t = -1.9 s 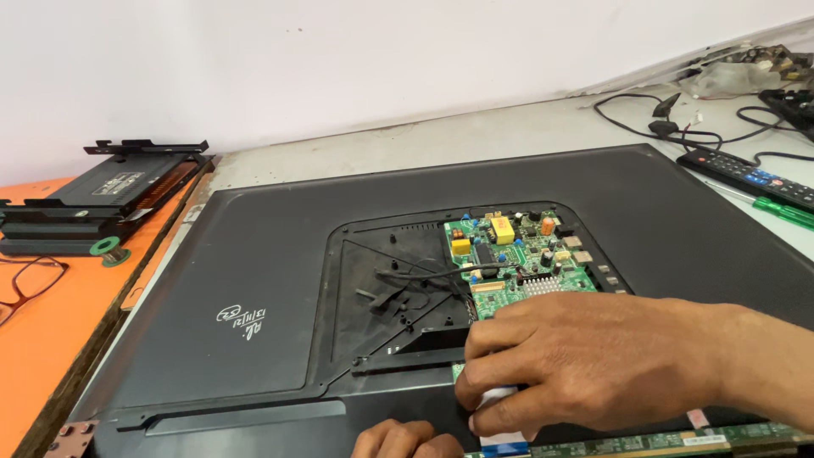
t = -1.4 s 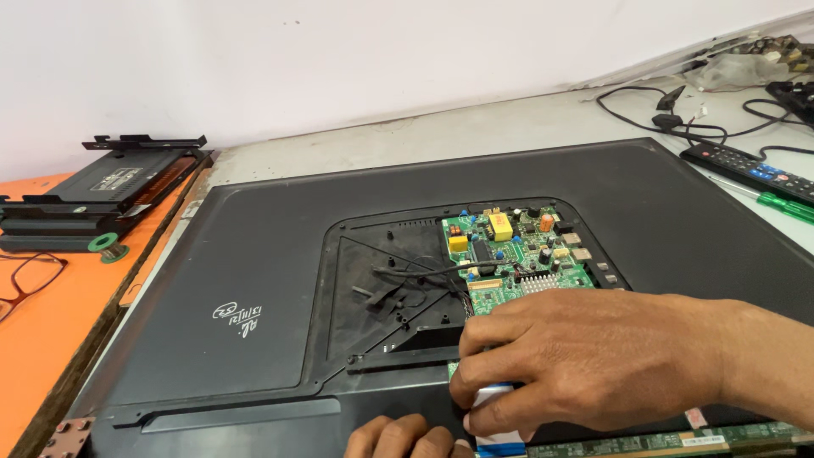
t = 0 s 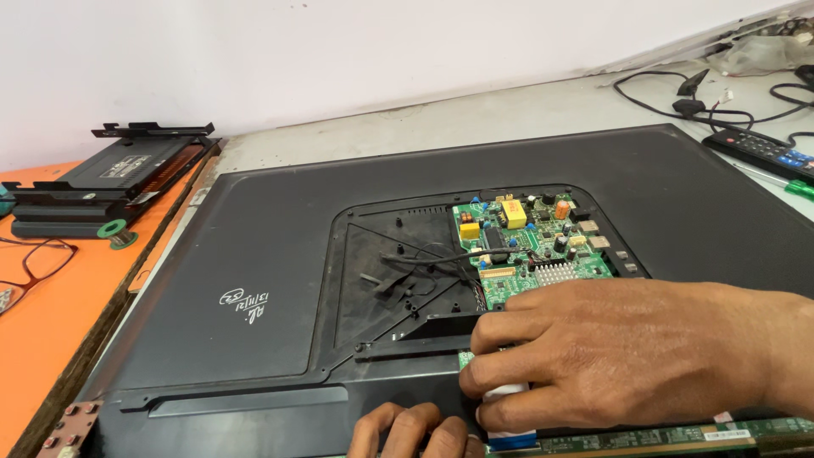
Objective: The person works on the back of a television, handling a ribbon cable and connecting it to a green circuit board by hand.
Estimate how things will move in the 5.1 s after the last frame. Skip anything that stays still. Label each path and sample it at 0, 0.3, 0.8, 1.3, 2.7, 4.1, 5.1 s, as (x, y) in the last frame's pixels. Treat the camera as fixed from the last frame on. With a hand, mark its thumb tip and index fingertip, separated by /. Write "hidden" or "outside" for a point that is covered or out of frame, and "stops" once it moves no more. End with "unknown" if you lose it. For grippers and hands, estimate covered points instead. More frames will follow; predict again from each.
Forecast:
left hand: (475, 437)/(459, 438) (473, 432)/(454, 429) (474, 438)/(457, 434) (472, 435)/(455, 435) (475, 443)/(464, 445) (481, 437)/(475, 445) (481, 439)/(475, 447)
right hand: (534, 438)/(515, 416) (534, 437)/(505, 416) (533, 438)/(490, 420) (528, 437)/(489, 422) (524, 432)/(472, 430) (540, 411)/(555, 425) (547, 416)/(562, 417)

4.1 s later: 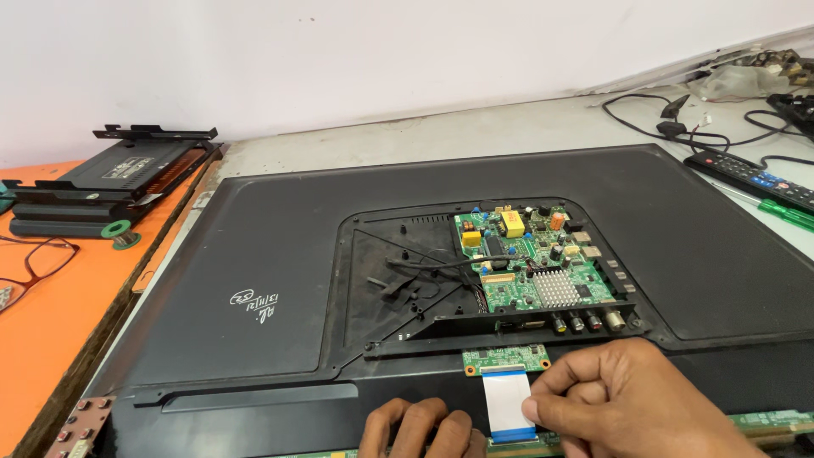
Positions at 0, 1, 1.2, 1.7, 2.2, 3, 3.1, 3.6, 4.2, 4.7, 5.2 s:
right hand: (527, 405)/(541, 419) (533, 410)/(547, 412) (534, 414)/(553, 413) (533, 415)/(551, 418) (527, 430)/(491, 411) (531, 430)/(500, 426) (532, 426)/(505, 427) (536, 411)/(508, 436) (521, 409)/(525, 397) (538, 415)/(553, 413) (530, 410)/(551, 418)

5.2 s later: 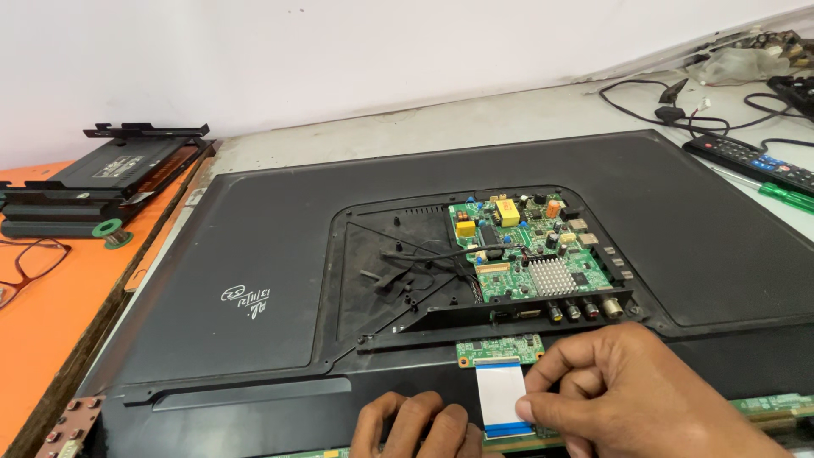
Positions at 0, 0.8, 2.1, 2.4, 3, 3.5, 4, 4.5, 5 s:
right hand: (525, 404)/(546, 412) (525, 403)/(540, 411) outside/(553, 449) outside/(543, 419) (523, 431)/(481, 428) (524, 411)/(484, 424) (526, 412)/(484, 426) (527, 412)/(488, 426) (527, 410)/(491, 426)

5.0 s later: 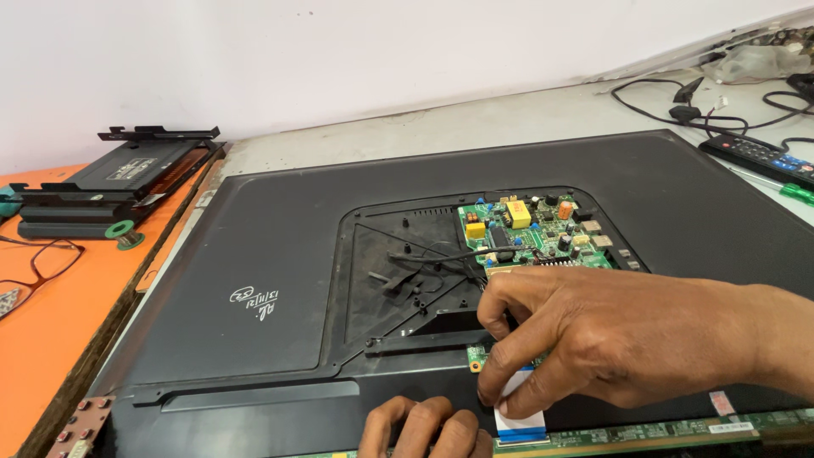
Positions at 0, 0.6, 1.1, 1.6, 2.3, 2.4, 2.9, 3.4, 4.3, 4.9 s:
right hand: (539, 414)/(503, 430) (540, 417)/(517, 439) (534, 415)/(510, 441) (532, 416)/(491, 434) (539, 415)/(496, 387) (538, 417)/(496, 391) (534, 386)/(485, 360) (547, 407)/(562, 416) (544, 415)/(561, 426) (528, 411)/(555, 432)

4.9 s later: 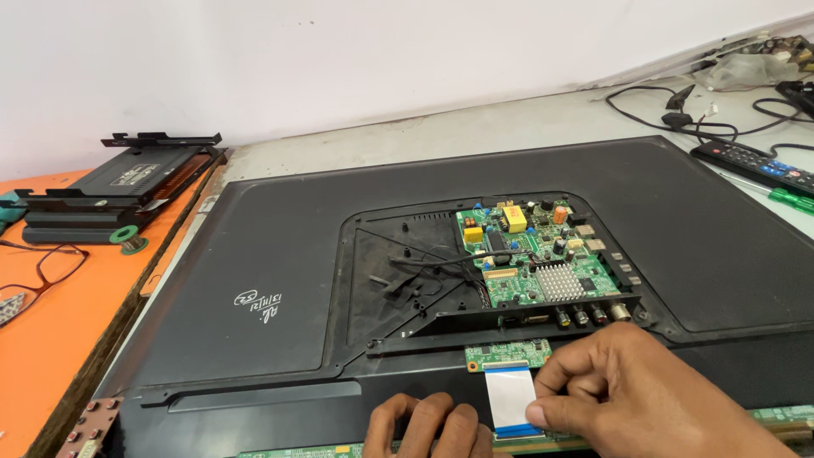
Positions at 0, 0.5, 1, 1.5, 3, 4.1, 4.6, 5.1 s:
left hand: (491, 433)/(468, 438) (503, 441)/(472, 429) (494, 444)/(467, 435) (477, 434)/(472, 436) (473, 430)/(471, 436) (483, 428)/(472, 433) (488, 428)/(471, 429) (497, 435)/(472, 428)
right hand: (531, 414)/(557, 436) (536, 412)/(553, 429) (542, 422)/(517, 402) (540, 426)/(503, 424) (525, 420)/(496, 415) (537, 440)/(502, 419) (534, 429)/(499, 415) (535, 434)/(494, 419)

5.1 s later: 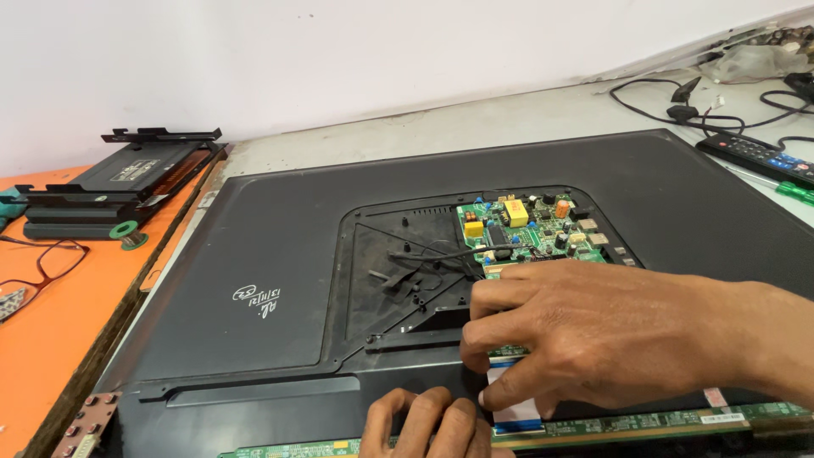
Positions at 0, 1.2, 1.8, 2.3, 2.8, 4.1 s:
left hand: (497, 426)/(471, 420) (515, 457)/(480, 431) (516, 456)/(483, 433) (516, 453)/(492, 432) (512, 444)/(491, 429) (491, 449)/(492, 431)
right hand: (536, 426)/(494, 410) outside/(546, 428) outside/(535, 422) outside/(536, 419) outside/(539, 421) outside/(545, 440)

